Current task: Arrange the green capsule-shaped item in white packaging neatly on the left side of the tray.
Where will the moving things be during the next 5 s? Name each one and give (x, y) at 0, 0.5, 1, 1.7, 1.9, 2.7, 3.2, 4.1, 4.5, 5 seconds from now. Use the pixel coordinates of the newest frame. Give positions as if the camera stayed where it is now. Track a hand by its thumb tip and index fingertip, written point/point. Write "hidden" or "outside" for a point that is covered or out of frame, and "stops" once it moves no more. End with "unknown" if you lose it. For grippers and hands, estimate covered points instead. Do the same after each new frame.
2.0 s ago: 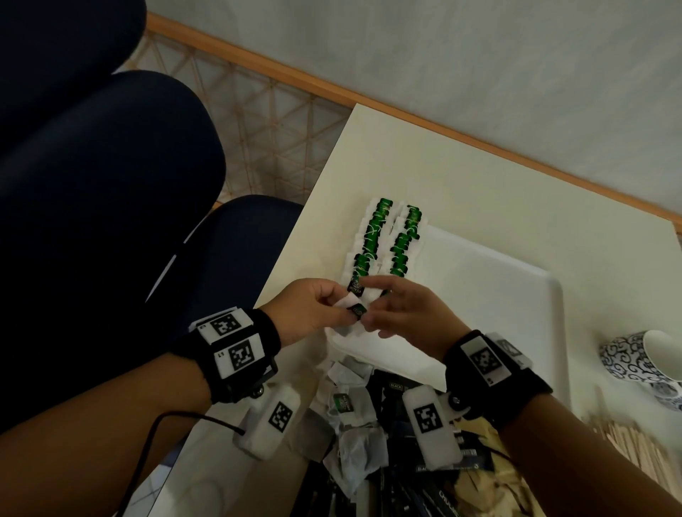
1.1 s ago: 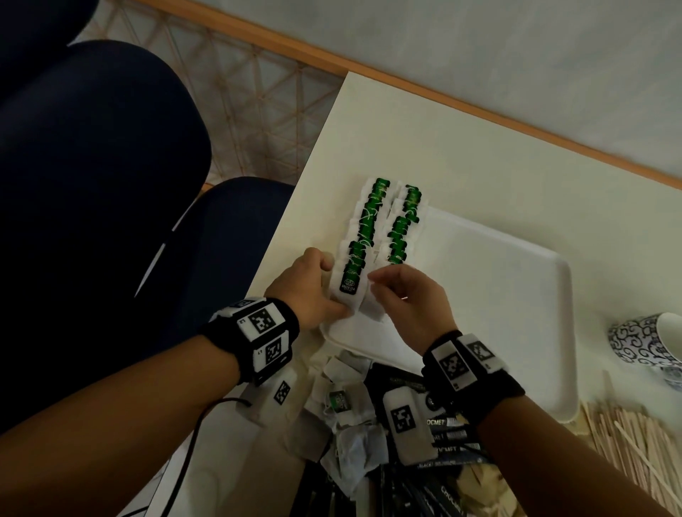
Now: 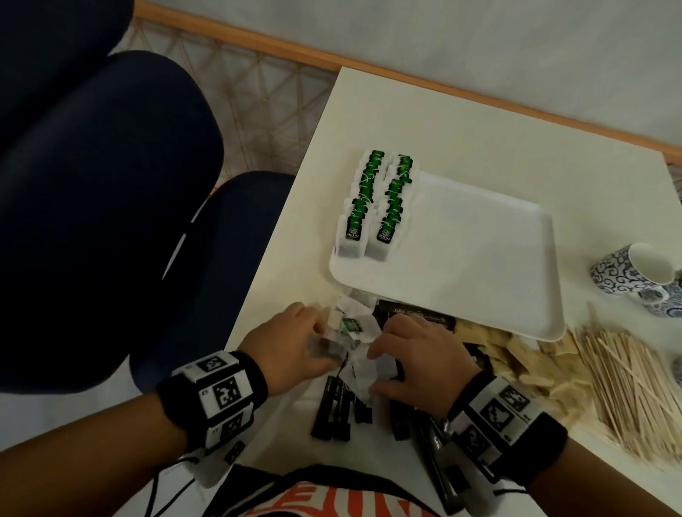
bunch of white tea bags: (350, 339) (349, 332) (352, 332) (344, 324) (348, 324) (345, 298) (344, 309) (308, 272) (321, 285) (322, 292)
left hand: (340, 365)/(325, 333) (343, 363)/(331, 339) (320, 342)/(315, 342) (350, 333)/(348, 305) (339, 315)/(347, 303) (348, 292)/(358, 274) (331, 281)/(344, 286) (325, 273)/(326, 266) (334, 288)/(333, 273) (333, 302)/(332, 285)
right hand: (369, 396)/(372, 365) (370, 395)/(370, 373) (385, 311)/(377, 306) (356, 333)/(342, 314) (367, 314)/(345, 305) (336, 312)/(338, 279) (373, 296)/(351, 284) (354, 379)/(350, 336) (369, 331)/(352, 324) (366, 318)/(351, 310)

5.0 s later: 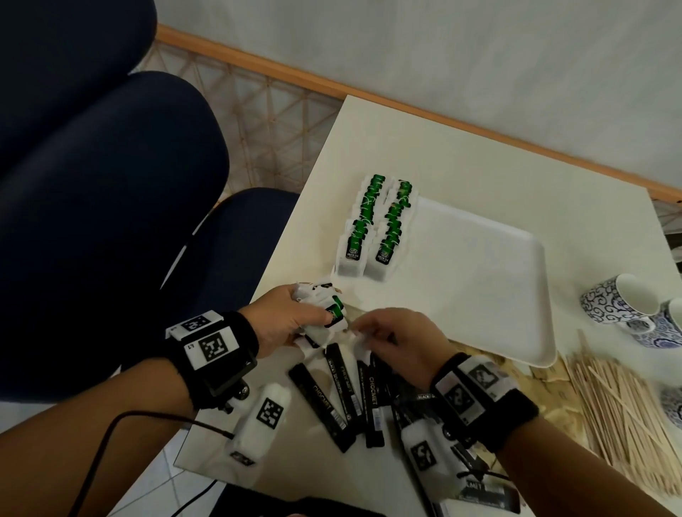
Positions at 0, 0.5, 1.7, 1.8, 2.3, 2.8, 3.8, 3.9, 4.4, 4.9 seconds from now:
bunch of white tea bags: (321, 309) (341, 310) (313, 284) (313, 281) (318, 273) (312, 267) (332, 277) (332, 275) (302, 262) (305, 257)
white tea bag with green tag: hidden (361, 301) (364, 298) (367, 297) (380, 267) (379, 265) hidden hidden hidden hidden
white tea bag with green tag: hidden hidden (335, 325) (335, 325) (335, 325) (326, 325) (361, 261) (363, 263) (350, 284) (348, 264)
left hand: (332, 319)/(332, 303) (376, 310)/(356, 298) (329, 281)/(324, 274) (327, 278)/(324, 269) (331, 269)/(328, 263) (325, 262)/(322, 258) (360, 274)/(350, 270) (361, 275)/(349, 268) (313, 252)/(313, 246) (316, 250)/(317, 245)
right hand: (364, 337)/(349, 328) (365, 305)/(371, 295) (379, 290)/(370, 290) (378, 285)/(370, 285) (392, 257)/(390, 255) (337, 324)/(318, 314) (363, 246)/(357, 241) (365, 265)/(360, 242) (361, 279)/(355, 278) (356, 255)/(351, 244)

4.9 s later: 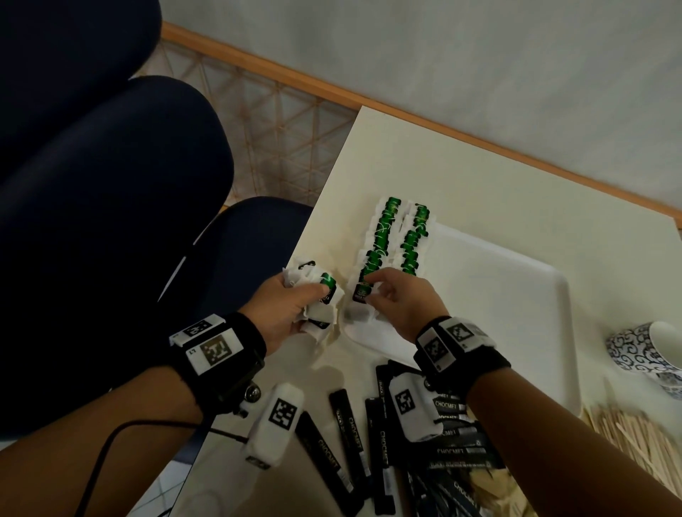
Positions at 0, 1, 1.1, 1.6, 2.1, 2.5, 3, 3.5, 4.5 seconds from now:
bunch of white tea bags: (314, 295) (344, 300) (349, 301) (357, 313) (331, 302) (337, 303) (342, 303) (336, 300) (306, 271)
white tea bag with green tag: hidden hidden hidden hidden (410, 330) (409, 328) (408, 325) (394, 316) (390, 324)
white tea bag with green tag: hidden hidden hidden hidden hidden hidden hidden (347, 309) (362, 308)
left hand: (327, 289)/(328, 281) (356, 296)/(358, 296) (360, 296)/(363, 294) (365, 310)/(373, 302) (341, 299)/(344, 290) (348, 303)/(353, 293) (345, 306)/(356, 294) (344, 306)/(345, 289) (313, 275)/(319, 260)
right hand: (369, 292)/(364, 279) (395, 302)/(391, 297) (400, 298)/(395, 296) (430, 312)/(412, 319) (421, 320)/(402, 303) (418, 348)/(412, 344) (419, 314)/(413, 315) (406, 297)/(403, 293) (373, 295)/(364, 293)

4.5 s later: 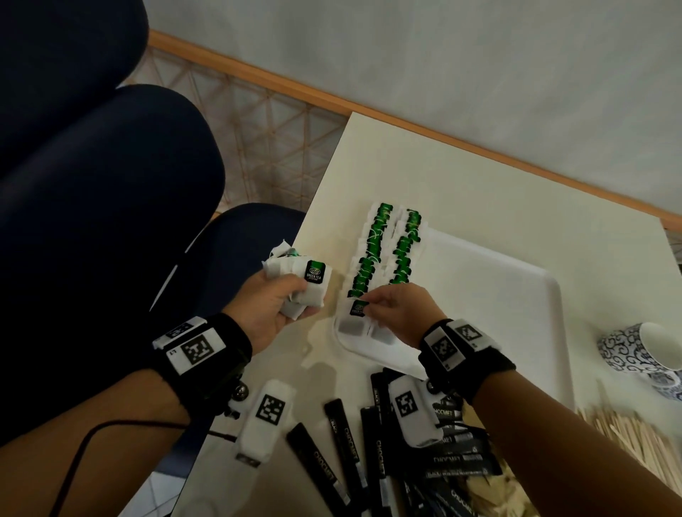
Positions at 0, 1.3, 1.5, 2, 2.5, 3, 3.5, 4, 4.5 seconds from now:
bunch of white tea bags: (298, 280) (320, 310) (321, 309) (335, 315) (300, 285) (296, 281) (318, 297) (333, 308) (330, 305)
white tea bag with green tag: (312, 280) (375, 338) (388, 335) (384, 341) stops
white tea bag with green tag: hidden hidden hidden hidden hidden hidden (340, 306) (367, 289) (357, 311)
left hand: (305, 284)/(311, 268) (329, 316)/(344, 302) (324, 315)/(339, 293) (354, 326)/(346, 306) (302, 285)/(321, 279) (311, 287)/(308, 272) (322, 284)/(343, 285) (363, 307)/(364, 297) (352, 308)/(351, 299)
right hand: (367, 303)/(358, 300) (383, 334)/(373, 333) (395, 321)/(384, 321) (371, 308)/(367, 302) (359, 330)/(356, 327) (361, 315)/(359, 312) (343, 329)/(342, 286) (374, 289)/(370, 289) (364, 309)/(358, 295)

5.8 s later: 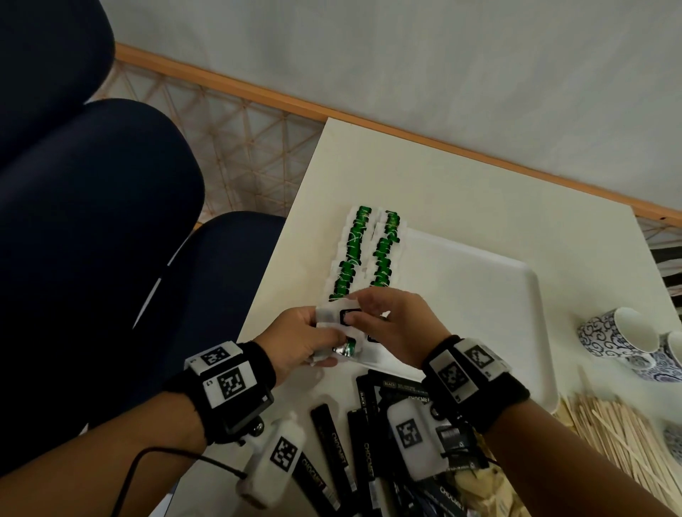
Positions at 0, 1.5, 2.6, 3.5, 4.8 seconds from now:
bunch of white tea bags: (334, 336) (291, 317) (321, 326) hidden hidden
white tea bag with green tag: (338, 314) (338, 331) (340, 338) (340, 338) (341, 324)
white tea bag with green tag: hidden (298, 315) (343, 313) (371, 345) hidden
left hand: (345, 337)/(350, 324) (294, 305)/(303, 297) (334, 316)/(336, 310) (299, 324)/(318, 300) (332, 308)/(342, 298)
right hand: (346, 314)/(342, 302) (330, 333)/(333, 325) (343, 324)/(348, 299) (361, 349)/(363, 331) (348, 317)/(339, 324)

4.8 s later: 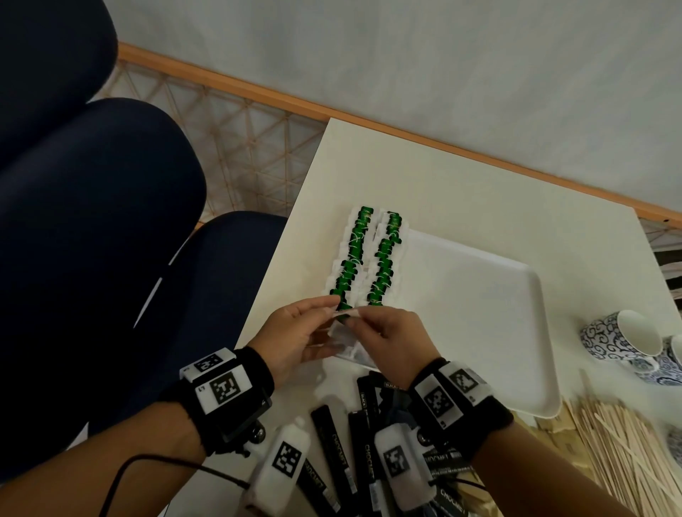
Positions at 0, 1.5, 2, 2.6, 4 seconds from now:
left hand: (333, 309)/(343, 299) (322, 333)/(324, 315) (338, 318)/(318, 272) (347, 291)/(338, 252) (313, 390)/(326, 363)
right hand: (350, 318)/(340, 325) (338, 336)/(355, 339) (378, 327)/(394, 280) (391, 310)/(400, 255) (442, 393)/(432, 358)

